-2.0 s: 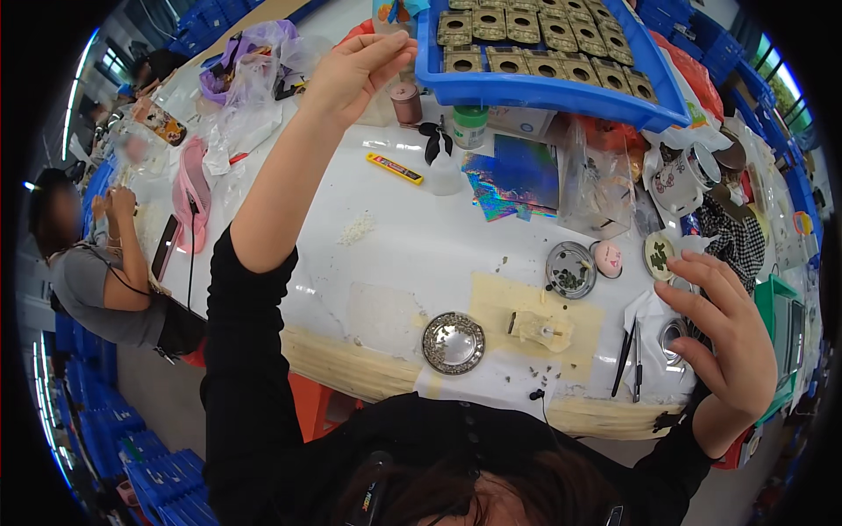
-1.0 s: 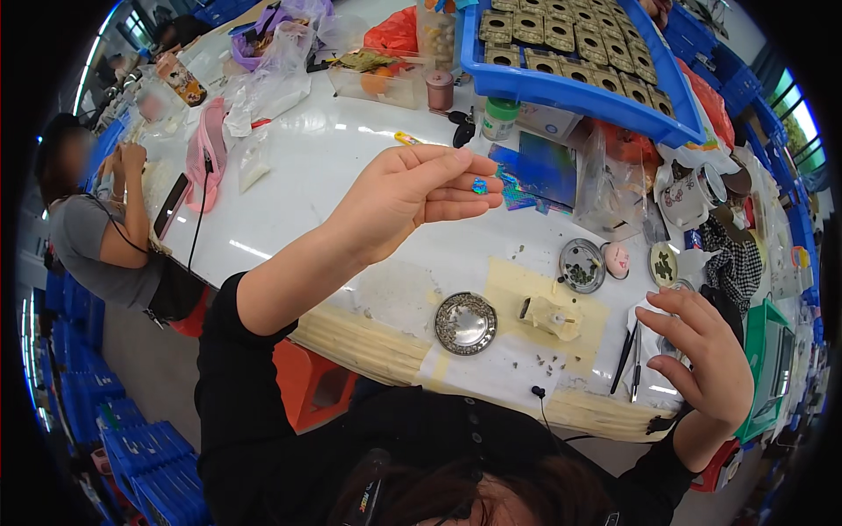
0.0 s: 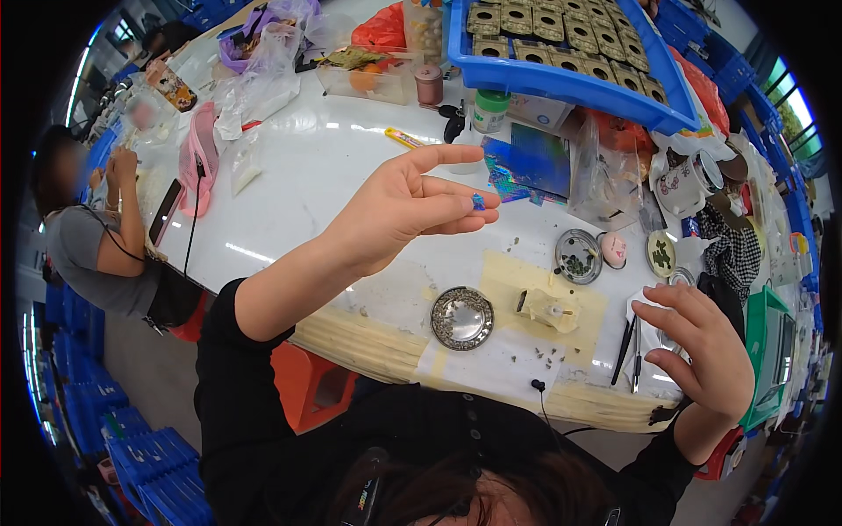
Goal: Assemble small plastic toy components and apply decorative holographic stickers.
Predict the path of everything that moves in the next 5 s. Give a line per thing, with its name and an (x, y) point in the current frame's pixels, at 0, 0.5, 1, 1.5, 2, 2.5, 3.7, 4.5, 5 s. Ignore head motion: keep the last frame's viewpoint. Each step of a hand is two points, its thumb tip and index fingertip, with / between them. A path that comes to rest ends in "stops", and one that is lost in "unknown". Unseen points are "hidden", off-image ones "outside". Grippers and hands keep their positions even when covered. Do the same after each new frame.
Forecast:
large holographic sticker sheet: (539, 160) (539, 160) (539, 160) (536, 146) (584, 134) (548, 190) (574, 170) (529, 161) (529, 161)
left hand: (474, 197)/(478, 158) (460, 210)/(467, 199) (456, 200)/(473, 188) (461, 195)/(470, 176) (458, 196)/(468, 177) (461, 200)/(468, 185) (463, 198)/(465, 162) (441, 164)/(476, 154) (432, 159)/(463, 152)
right hand: (649, 360)/(646, 308) (641, 367)/(637, 320) (598, 282)/(595, 252) (548, 176)/(545, 169) (623, 153)/(611, 138) (614, 192)/(591, 175) (631, 178)/(614, 159) (490, 198)/(496, 180) (502, 191)/(496, 188)

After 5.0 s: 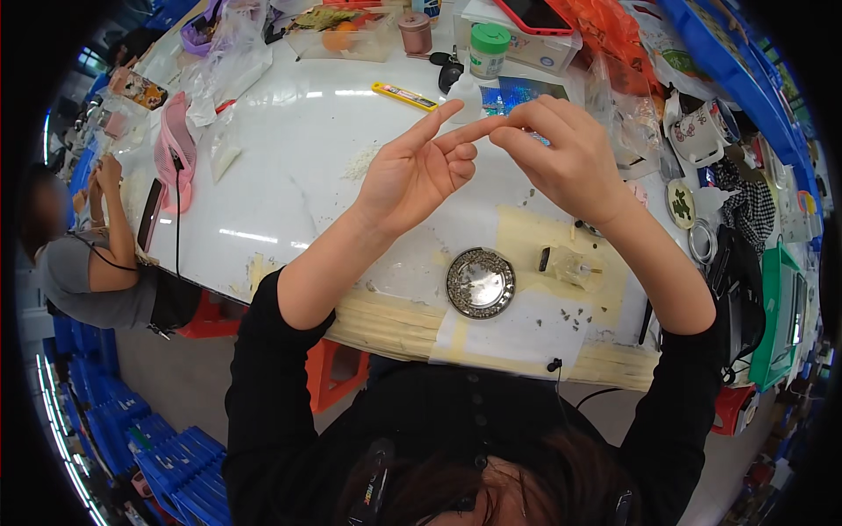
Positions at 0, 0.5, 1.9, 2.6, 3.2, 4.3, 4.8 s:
left hand: (430, 109)/(464, 98) (407, 103)/(437, 102) (388, 86)/(406, 92) (451, 244)/(450, 237) (462, 274)/(459, 270) (482, 283)/(482, 268) (546, 138)/(557, 118)
right hand: (513, 139)/(507, 135) (495, 166)/(494, 158) (575, 156)/(572, 141) (590, 131)/(591, 106) (786, 335)/(783, 296) (680, 275)/(675, 266) (670, 262)/(667, 254)

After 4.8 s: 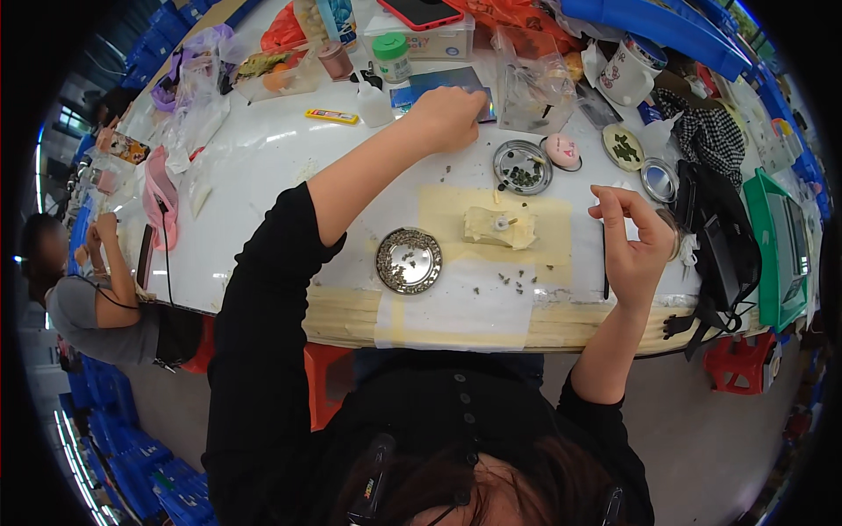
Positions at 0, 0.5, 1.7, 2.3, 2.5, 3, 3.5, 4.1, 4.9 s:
large holographic sticker sheet: (447, 83) (453, 42) (439, 53) (439, 63) (439, 63) (460, 55) (493, 92) (494, 109) (494, 120)
notched blue holographic sticker sheet: hidden hidden hidden hidden hidden hidden (506, 126) (510, 148) (511, 155)
left hand: (468, 121)/(475, 101) (432, 61)/(446, 49) (421, 69)/(421, 62) (423, 74)/(422, 64) (423, 72)/(422, 62) (414, 53)/(413, 41) (424, 87)/(435, 71) (424, 101)/(435, 84) (431, 110)/(434, 92)
right hand: (601, 196)/(598, 190) (607, 213)/(607, 208) (609, 210)/(604, 203) (606, 209)/(600, 202) (605, 208)/(600, 201) (600, 208)/(598, 200) (586, 201)/(586, 196) (571, 203)/(573, 196) unknown

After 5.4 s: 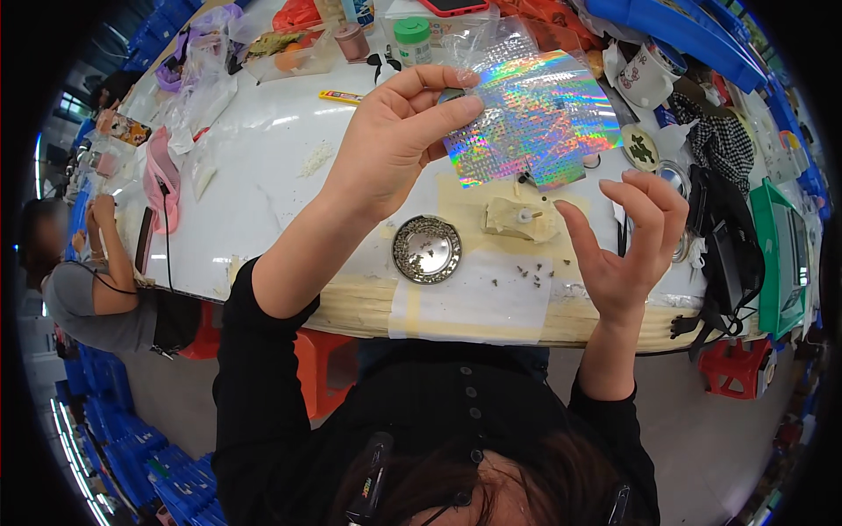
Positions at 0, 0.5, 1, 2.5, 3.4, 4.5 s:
large holographic sticker sheet: (533, 116) (510, 103) (514, 83) (508, 72) outside (483, 74)
notched blue holographic sticker sheet: (550, 150) (592, 124) (557, 137) (547, 141) hidden hidden
left hand: (472, 103)/(473, 80) (467, 88)/(469, 68) (469, 108)/(458, 66) (462, 109)/(444, 58) (452, 48)/(484, 22) (385, 161)/(389, 122)
right hand: (571, 202)/(600, 178) (621, 175)/(621, 159) (597, 164)/(589, 152) (593, 172)/(576, 146) (635, 187)/(622, 148) (634, 148)/(629, 140)

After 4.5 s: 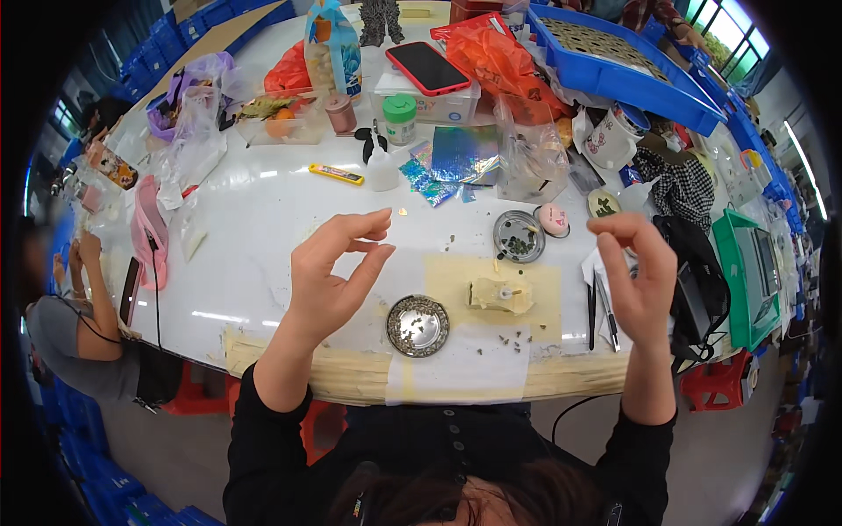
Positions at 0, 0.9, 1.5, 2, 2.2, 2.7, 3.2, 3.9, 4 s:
clear plastic bag of holographic sheets: hidden (610, 49) (533, 41) (406, 157) (399, 156) (394, 161) (384, 161) (420, 186) (421, 187)
left hand: (381, 249)/(386, 213) (385, 252)/(391, 234) (375, 222)/(365, 165) (370, 217)/(369, 188) (365, 223)/(354, 188) (362, 229)/(349, 194) (350, 223)/(330, 188) (372, 263)/(387, 257) (374, 264)/(388, 257)
right hand: (602, 229)/(597, 221) (618, 52)/(618, 48) outside (447, 76)/(413, 89) (462, 75)/(425, 80) (453, 83)/(428, 81) (476, 58)/(422, 75) (480, 142)/(480, 143) (483, 142)/(484, 144)

